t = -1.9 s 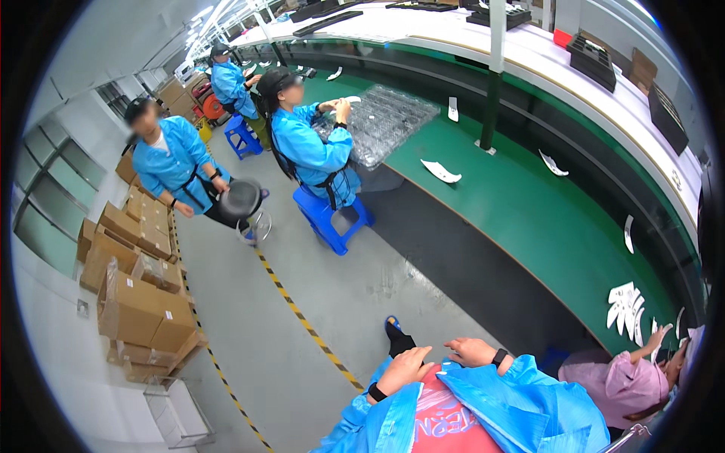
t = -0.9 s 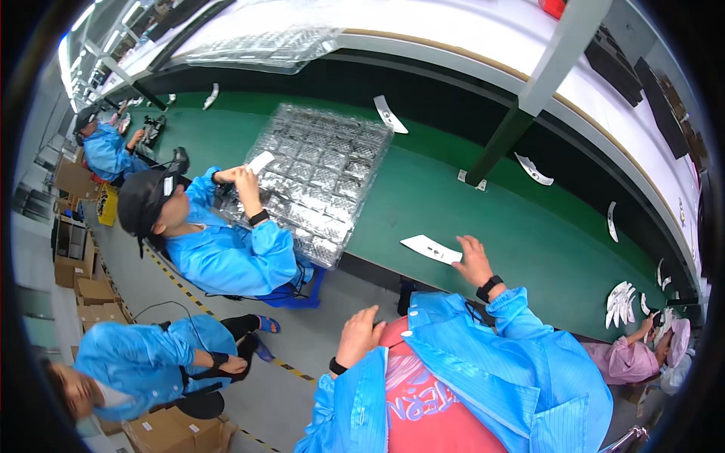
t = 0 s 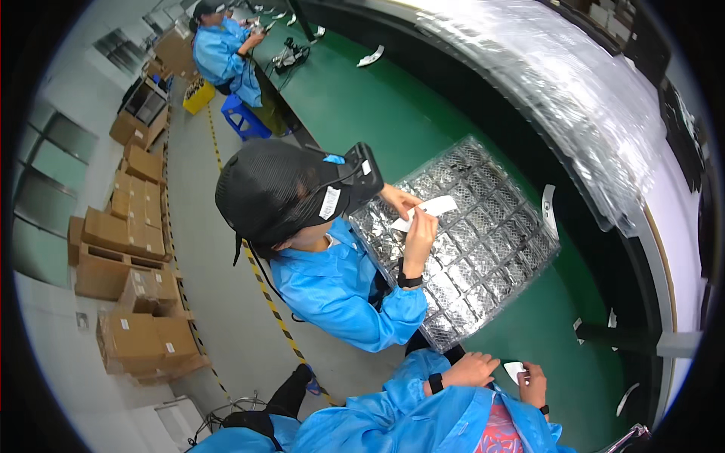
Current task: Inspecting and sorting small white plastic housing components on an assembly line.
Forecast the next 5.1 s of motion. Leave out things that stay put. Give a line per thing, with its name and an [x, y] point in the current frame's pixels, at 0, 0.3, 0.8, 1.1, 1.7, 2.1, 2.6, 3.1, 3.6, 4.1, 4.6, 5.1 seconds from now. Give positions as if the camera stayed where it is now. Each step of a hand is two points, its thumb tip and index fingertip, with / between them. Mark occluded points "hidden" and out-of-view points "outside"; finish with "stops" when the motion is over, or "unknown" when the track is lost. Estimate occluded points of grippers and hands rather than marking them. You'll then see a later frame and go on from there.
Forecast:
left hand: [489, 377]/[494, 361] [482, 378]/[490, 358] [479, 373]/[485, 354] [477, 371]/[484, 351] [478, 369]/[485, 349] [470, 375]/[479, 355] [465, 380]/[475, 361] [460, 379]/[469, 361] [453, 367]/[460, 348] [448, 361]/[456, 342] [449, 359]/[456, 341] [466, 352]/[470, 336]
right hand: [524, 375]/[530, 364] [501, 376]/[504, 364] [492, 372]/[494, 359] [491, 370]/[492, 358] [493, 365]/[495, 353] [493, 364]/[495, 352] [508, 335]/[510, 327] [504, 294]/[504, 290] [486, 282]/[490, 279] [485, 282]/[490, 277] [495, 282]/[497, 278] [518, 285]/[520, 285]

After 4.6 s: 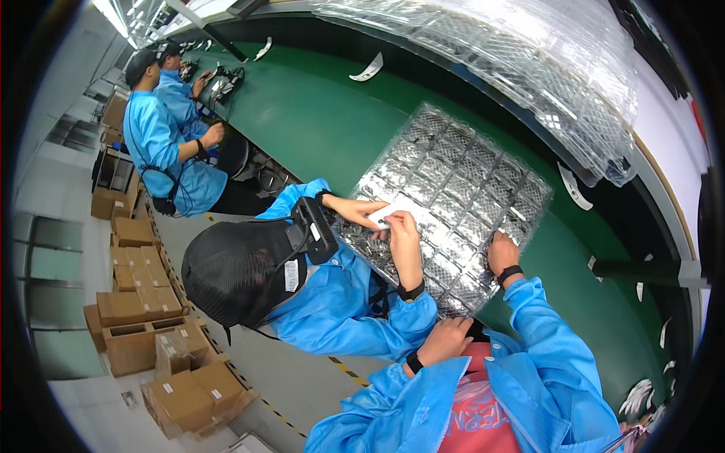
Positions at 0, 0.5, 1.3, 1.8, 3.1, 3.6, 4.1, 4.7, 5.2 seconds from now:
white curved plastic housing: [574, 188] [574, 188] [549, 169] [536, 210] [501, 281] [496, 283] [503, 276] stops
left hand: [468, 339]/[470, 319] [482, 328]/[482, 311] [494, 323]/[490, 308] [499, 274]/[492, 259] [487, 298]/[484, 278] stops
right hand: [496, 244]/[497, 239] [520, 242]/[522, 241] [560, 186]/[562, 184] [543, 234]/[542, 232] [513, 299]/[514, 287] [505, 288]/[503, 281] [509, 297]/[508, 292] [506, 292]/[505, 288] [501, 291]/[501, 287]

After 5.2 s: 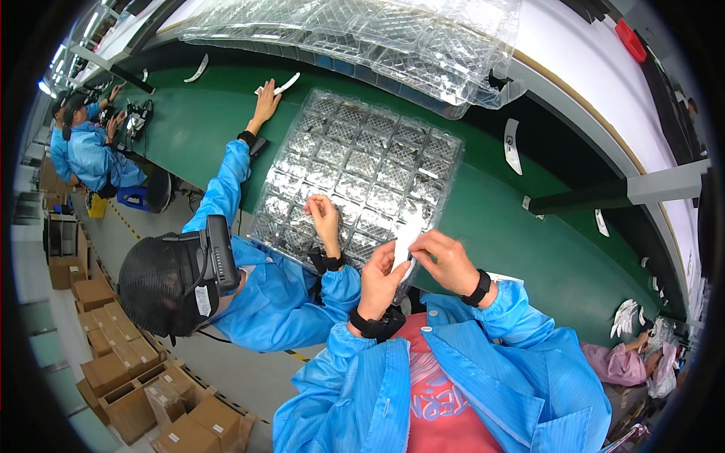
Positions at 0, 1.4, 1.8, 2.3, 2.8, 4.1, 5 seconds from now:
white curved plastic housing: [407, 241] [413, 247] [409, 246] [423, 243] [472, 188] [465, 141] [465, 141]
white curved plastic housing: [600, 223] [600, 223] [600, 223] [600, 223] [600, 223] hidden [400, 269]
left hand: [408, 264]/[401, 242] [399, 248]/[408, 240] [401, 250]/[406, 242] [411, 245]/[416, 237] [415, 248]/[417, 239] [410, 270]/[411, 266] [390, 269]/[394, 261]
right hand: [418, 253]/[416, 249] [425, 237]/[414, 237] [413, 245]/[408, 235] [426, 249]/[422, 237] [470, 195]/[474, 189] [532, 145]/[539, 138] [436, 195]/[433, 190]

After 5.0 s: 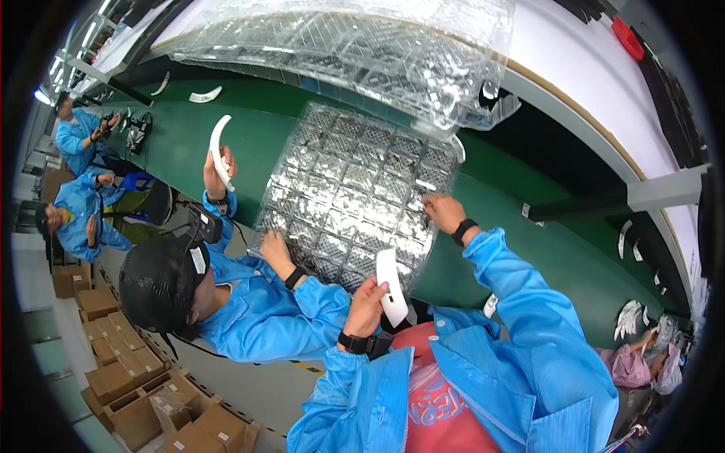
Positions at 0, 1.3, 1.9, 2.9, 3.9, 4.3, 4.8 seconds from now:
white curved plastic housing: [391, 287] [392, 274] [375, 271] [408, 277] [454, 294] [451, 297] [448, 277]
left hand: [384, 284]/[388, 275] [371, 275]/[374, 266] [373, 276]/[375, 266] [393, 261]/[402, 254] [386, 280]/[408, 270] [432, 299]/[436, 288] [431, 289]/[433, 275]
right hand: [429, 206]/[427, 201] [483, 225]/[486, 216] [414, 216]/[414, 209] [436, 250]/[432, 245] [447, 248]/[445, 245] [451, 247]/[451, 240] [450, 278]/[447, 273]

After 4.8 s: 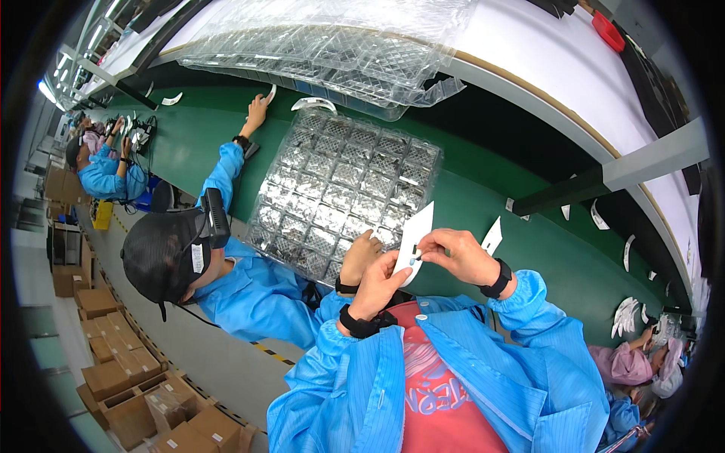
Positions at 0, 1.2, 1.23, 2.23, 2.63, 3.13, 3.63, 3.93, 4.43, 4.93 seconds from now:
white curved plastic housing: [413, 243] [420, 248] [421, 246] [487, 137] [443, 147] [443, 147] [443, 147] hidden hidden hidden
white curved plastic housing: [565, 211] [565, 211] [565, 211] [565, 211] [565, 211] [517, 109] [379, 217] [357, 224] [353, 222] [358, 232]
left hand: [410, 270]/[413, 257] [412, 277]/[414, 265] [413, 276]/[415, 264] [392, 274]/[393, 265] [392, 267]/[392, 263] [395, 256]/[396, 250] [373, 238]/[377, 232] [361, 243]/[366, 236] [362, 244]/[366, 236] [361, 254]/[362, 244]
right hand: [426, 257]/[423, 253] [420, 259]/[441, 207] [420, 258]/[436, 211] [478, 150]/[481, 148] [477, 149]/[494, 143] [494, 167]/[494, 167] [392, 238]/[386, 234] [424, 182]/[422, 176] [414, 184]/[411, 182] [427, 136]/[424, 135]

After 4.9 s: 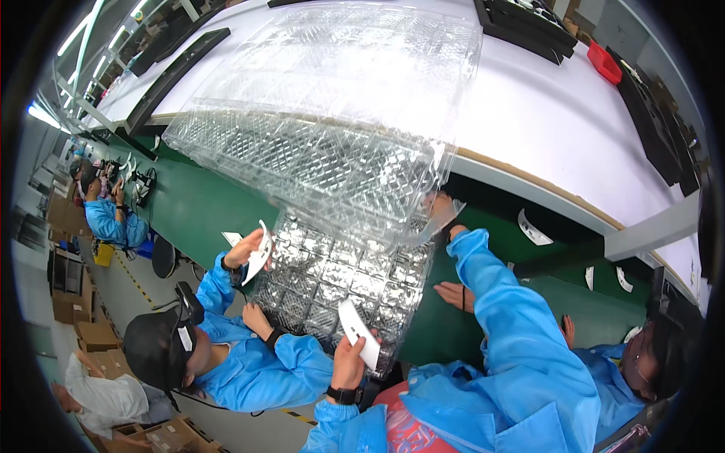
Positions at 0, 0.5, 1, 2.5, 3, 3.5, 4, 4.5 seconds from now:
white curved plastic housing: [359, 333] [367, 320] [357, 397] outside outside outside outside outside
left hand: [363, 338]/[365, 327] [366, 337]/[367, 328] [382, 343]/[382, 319] [406, 379]/[415, 361] [420, 366]/[424, 345] [427, 368]/[432, 347] [427, 370]/[431, 347] [427, 366]/[426, 345]
right hand: [428, 203]/[426, 202] [435, 174]/[434, 172] [441, 256]/[437, 249] [438, 348]/[439, 344] [456, 357]/[452, 352] [455, 367]/[451, 362] [446, 369]/[444, 364] [439, 366]/[443, 362]

